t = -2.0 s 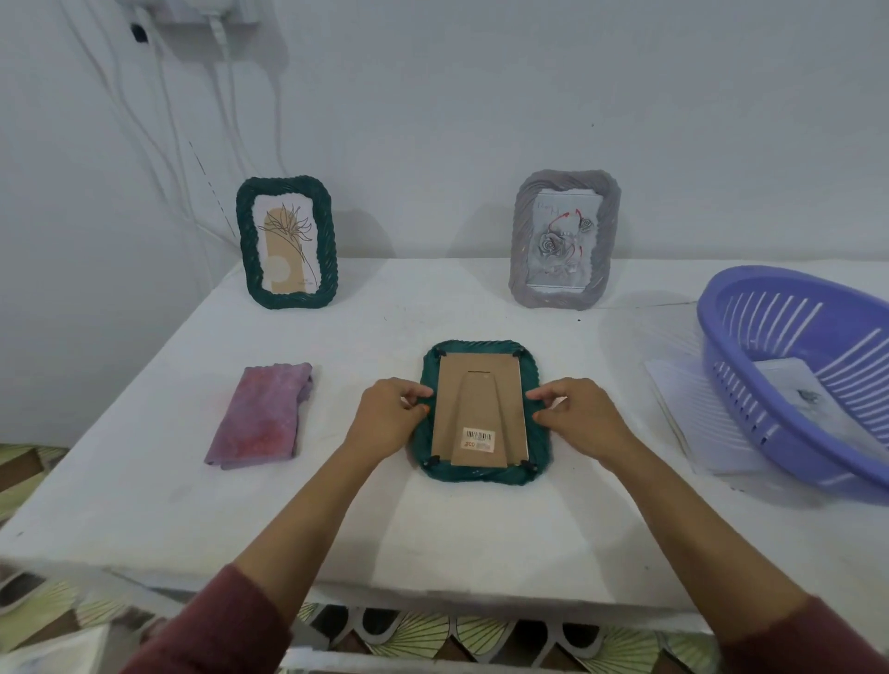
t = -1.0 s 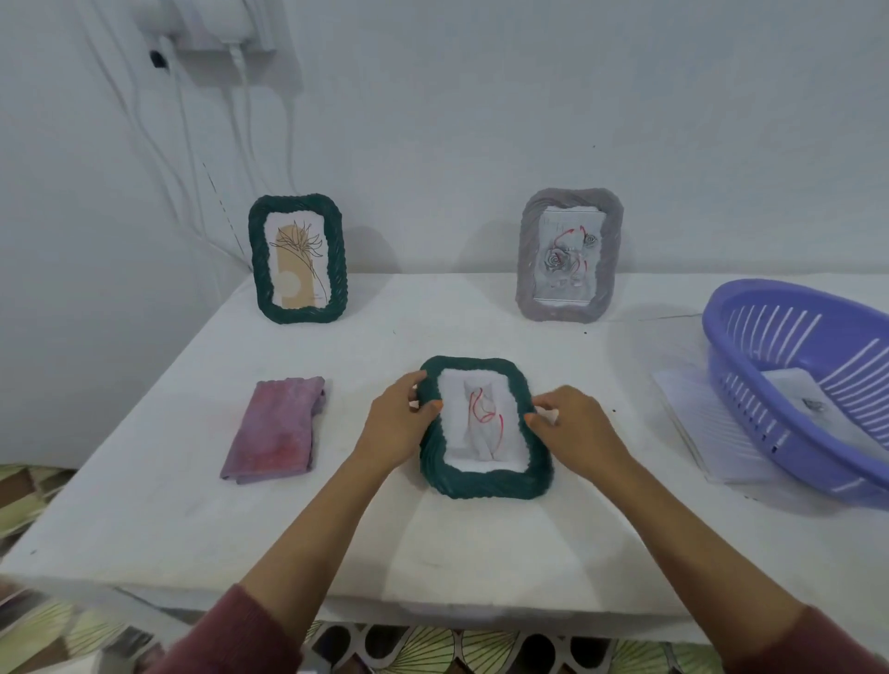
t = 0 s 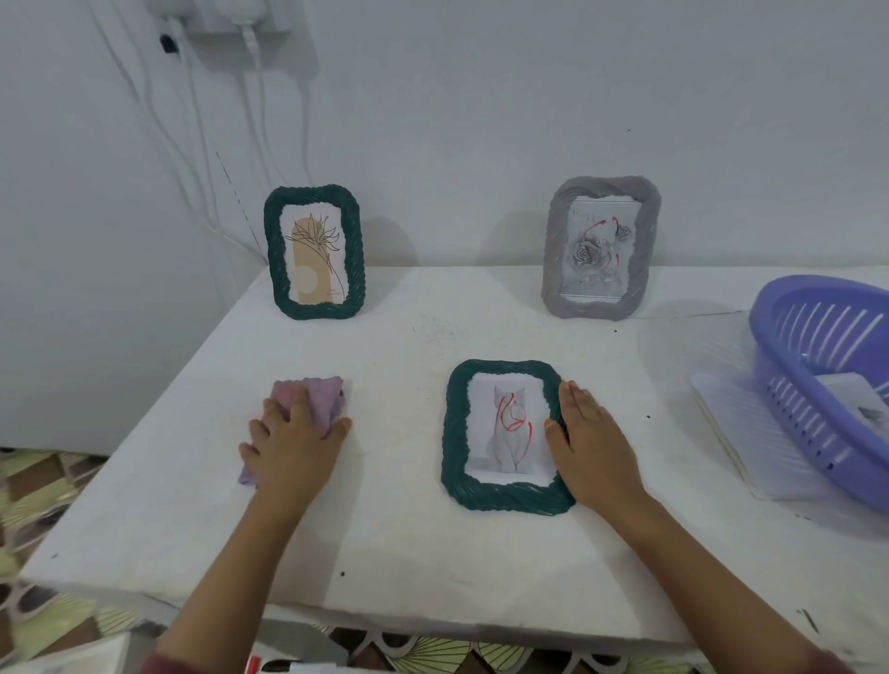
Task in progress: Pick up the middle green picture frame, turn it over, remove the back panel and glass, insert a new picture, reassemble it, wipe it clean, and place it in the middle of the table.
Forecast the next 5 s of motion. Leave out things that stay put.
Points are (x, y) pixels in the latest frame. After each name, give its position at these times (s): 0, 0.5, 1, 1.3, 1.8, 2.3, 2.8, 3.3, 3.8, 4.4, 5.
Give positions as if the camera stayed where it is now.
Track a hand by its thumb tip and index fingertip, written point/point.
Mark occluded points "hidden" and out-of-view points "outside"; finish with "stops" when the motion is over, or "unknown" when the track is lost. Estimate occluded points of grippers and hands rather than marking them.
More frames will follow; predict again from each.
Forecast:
pink folded cloth: (301, 414) (397, 384) (583, 363) (540, 381) (547, 390) (552, 405) (551, 446) (551, 450) (564, 443) (529, 400) (292, 370)
left hand: (335, 422)/(296, 393) (401, 351)/(418, 359) (467, 368)/(460, 337) (459, 391)/(460, 361) (459, 391)/(461, 361) (459, 389)/(460, 360) (461, 389)/(462, 360) (462, 389)/(462, 360) (462, 388)/(463, 360) (561, 390)/(523, 327) (319, 434)/(300, 364)
right hand: (552, 417)/(565, 377) (521, 369)/(532, 328) (573, 338)/(586, 308) (511, 405)/(494, 369) (536, 408)/(518, 397) (523, 425)/(488, 423) (535, 467)/(498, 471) (542, 477)/(502, 475) (572, 455)/(533, 467) (570, 350)/(502, 354) (557, 405)/(561, 369)

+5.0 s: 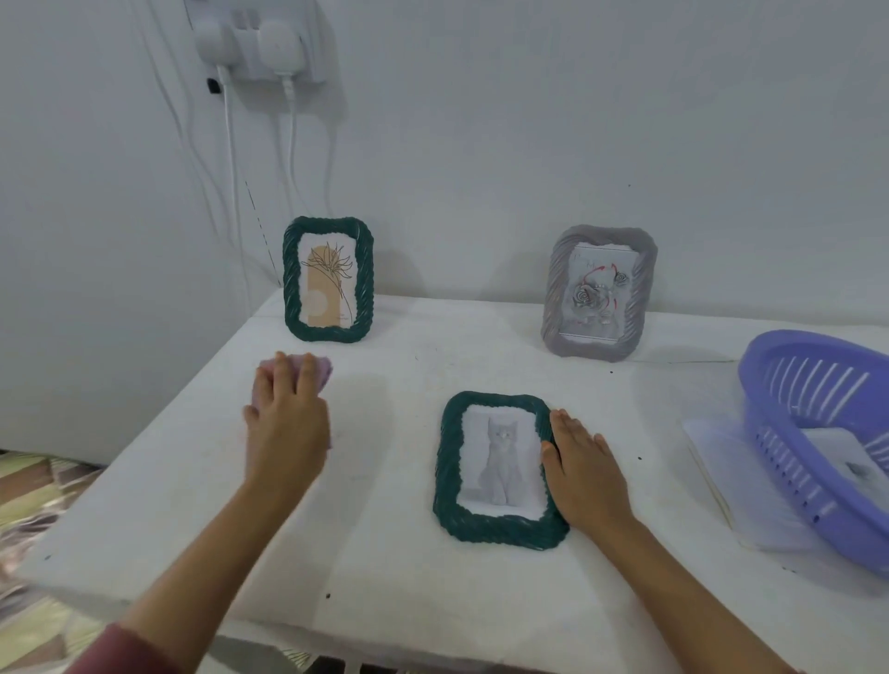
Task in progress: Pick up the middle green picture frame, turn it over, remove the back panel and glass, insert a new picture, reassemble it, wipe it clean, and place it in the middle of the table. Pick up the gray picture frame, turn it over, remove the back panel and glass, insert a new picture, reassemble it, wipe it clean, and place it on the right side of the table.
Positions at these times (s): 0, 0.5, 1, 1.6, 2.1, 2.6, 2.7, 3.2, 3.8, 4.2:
green picture frame with cat picture: (500, 468) (500, 468) (503, 458) (476, 355) (458, 272) (458, 276) (456, 279) stops
pink folded cloth: (294, 389) (281, 446) stops
left hand: (316, 453)/(305, 383) (385, 417)/(351, 378) (470, 451)/(454, 418) (435, 366)/(422, 329) (431, 288)/(425, 262) (422, 303)/(411, 284) (418, 311)/(413, 291) (417, 316)/(411, 294) (403, 313)/(394, 295) (534, 316)/(539, 277)
right hand: (550, 439)/(556, 405) (545, 439)/(556, 405) (548, 461)/(553, 442) (511, 374)/(496, 340) (488, 289)/(477, 266) (485, 304)/(493, 285) (486, 308)/(494, 286) (486, 311)/(497, 289) (493, 312)/(504, 299) (642, 312)/(677, 277)

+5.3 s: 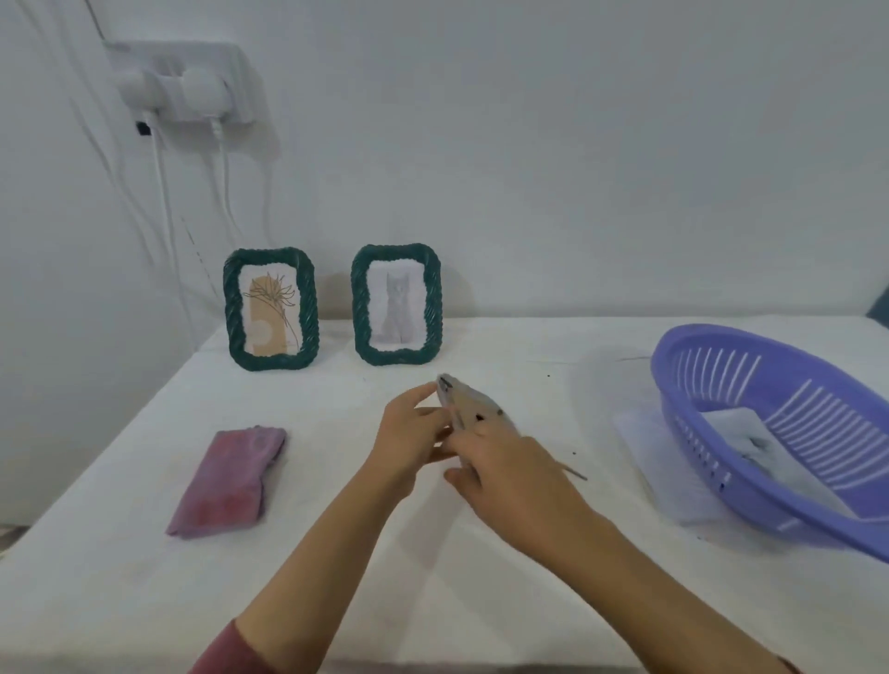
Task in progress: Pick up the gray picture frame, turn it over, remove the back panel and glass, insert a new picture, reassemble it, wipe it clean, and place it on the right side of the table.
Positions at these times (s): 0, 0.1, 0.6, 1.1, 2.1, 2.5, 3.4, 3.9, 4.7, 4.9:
gray picture frame: (475, 417) (471, 464) (463, 488) (470, 488) (459, 489) (460, 489) stops
brown cardboard back panel: (479, 413) (469, 443) (460, 488) (468, 489) (460, 487) (462, 490) (467, 485) stops
left hand: (456, 416)/(462, 385) (428, 443)/(456, 420) (399, 444)/(413, 440) (424, 421)/(425, 425) (430, 522)/(423, 521) (421, 577)/(430, 545) (411, 463)/(422, 463) (412, 457)/(421, 452) (419, 451)/(427, 441) (427, 453)/(426, 442)
right hand: (448, 449)/(435, 431) (452, 443)/(437, 437) (472, 518)/(467, 509) (495, 421)/(493, 424) (503, 522)/(504, 524) (509, 579)/(510, 546) (513, 465)/(505, 455) stops

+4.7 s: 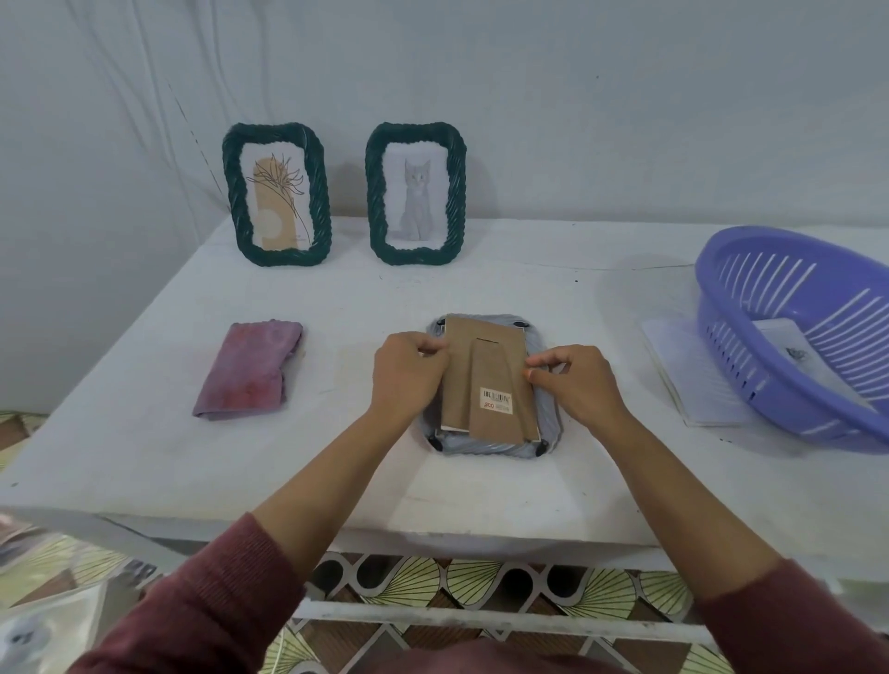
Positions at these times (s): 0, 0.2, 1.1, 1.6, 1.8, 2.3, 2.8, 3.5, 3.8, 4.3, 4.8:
brown cardboard back panel: (488, 378) (488, 378) (489, 378) (488, 379) (489, 379) (477, 365) (370, 377) stops
white-backed picture sheet: hidden hidden hidden hidden hidden hidden (487, 382) (490, 382) (491, 380) (588, 331) (706, 371)
purple plastic basket: (806, 336) (806, 336) (806, 336) (806, 336) (806, 336) (806, 336) (806, 336) (806, 336) (806, 336) (860, 348) (846, 342)
left hand: (442, 347)/(449, 338) (449, 349)/(448, 339) (454, 356)/(446, 337) (448, 364)/(443, 358) (447, 364)/(445, 360) (433, 345)/(444, 320) (332, 358)/(341, 340) (456, 357)/(444, 352) (449, 362)/(453, 333) (541, 302)/(551, 286) (668, 352)/(662, 339)
right hand: (528, 367)/(525, 355) (529, 367)/(526, 357) (529, 369)/(526, 358) (528, 369)/(525, 357) (527, 368)/(526, 358) (530, 356)/(524, 352) (515, 378)/(517, 354) (513, 379)/(518, 354) (513, 379)/(518, 354) (747, 361)/(779, 333) (789, 356)/(830, 372)

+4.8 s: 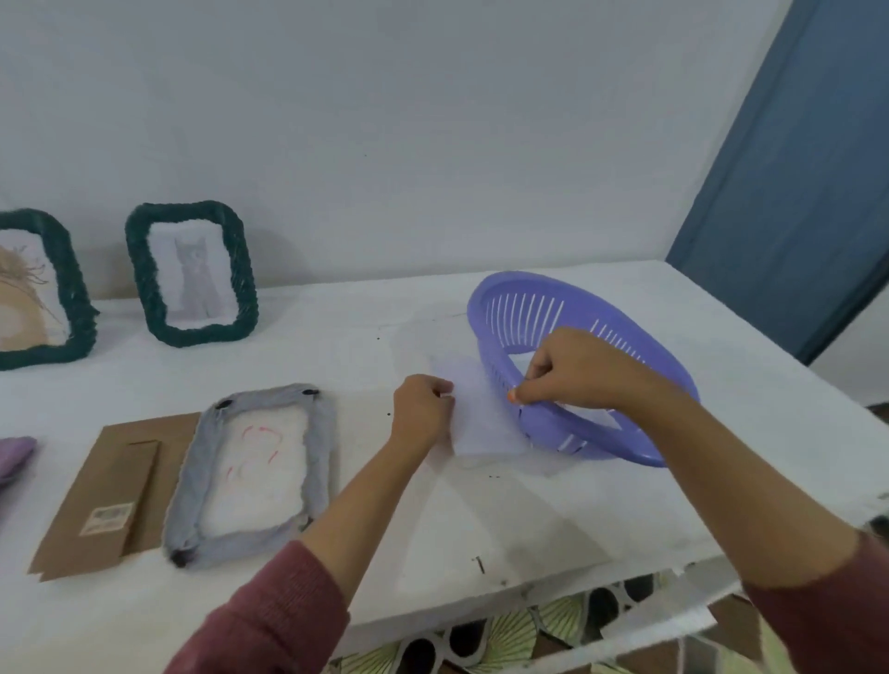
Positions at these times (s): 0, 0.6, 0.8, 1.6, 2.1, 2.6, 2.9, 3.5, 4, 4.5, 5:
white sheet with rose drawing: (583, 407) (545, 393) (551, 401) (388, 361) (252, 461) (262, 461) stops
left hand: (445, 399)/(445, 386) (500, 363)/(503, 346) (498, 361)/(501, 343) (391, 338)/(400, 363) (214, 429)/(209, 415) (219, 433)/(216, 416) (211, 442)/(208, 418) (220, 497)/(229, 449) (229, 486)/(230, 433) (228, 486)/(229, 436) (180, 449)/(183, 437)
right hand: (507, 394)/(545, 401) (549, 420)/(567, 396) (576, 407)/(583, 382) (387, 354)/(392, 360) (288, 454)/(292, 435) (292, 443)/(304, 430) (316, 429)/(318, 415) (298, 458)/(298, 431) (300, 424)/(303, 403) (298, 426)/(301, 405) (298, 461)/(298, 434)

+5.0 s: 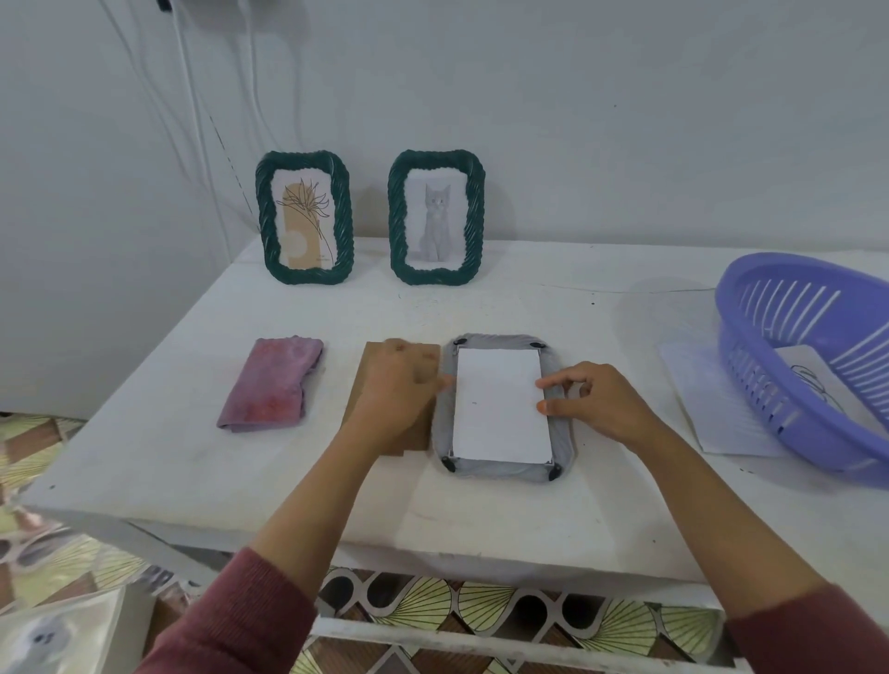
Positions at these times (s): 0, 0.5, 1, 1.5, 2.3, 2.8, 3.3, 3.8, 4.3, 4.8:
brown cardboard back panel: (389, 397) (390, 399) (466, 376) (502, 393) (504, 399) (502, 402) stops
left hand: (441, 374)/(437, 363) (399, 401)/(377, 368) (460, 367)/(447, 331) (505, 383)/(468, 373) (505, 387)/(478, 384) (504, 391)/(474, 386) (504, 395)/(475, 389) (505, 391)/(474, 384) (476, 402)/(477, 393) (440, 436)/(441, 431)
right hand: (536, 406)/(533, 382) (535, 404)/(533, 383) (530, 364)/(522, 356) (539, 388)/(540, 375) (543, 392)/(541, 380) (550, 390)/(546, 398) (554, 385)/(546, 377) (549, 391)/(540, 370) (549, 400)/(542, 377) (542, 458)/(559, 450)

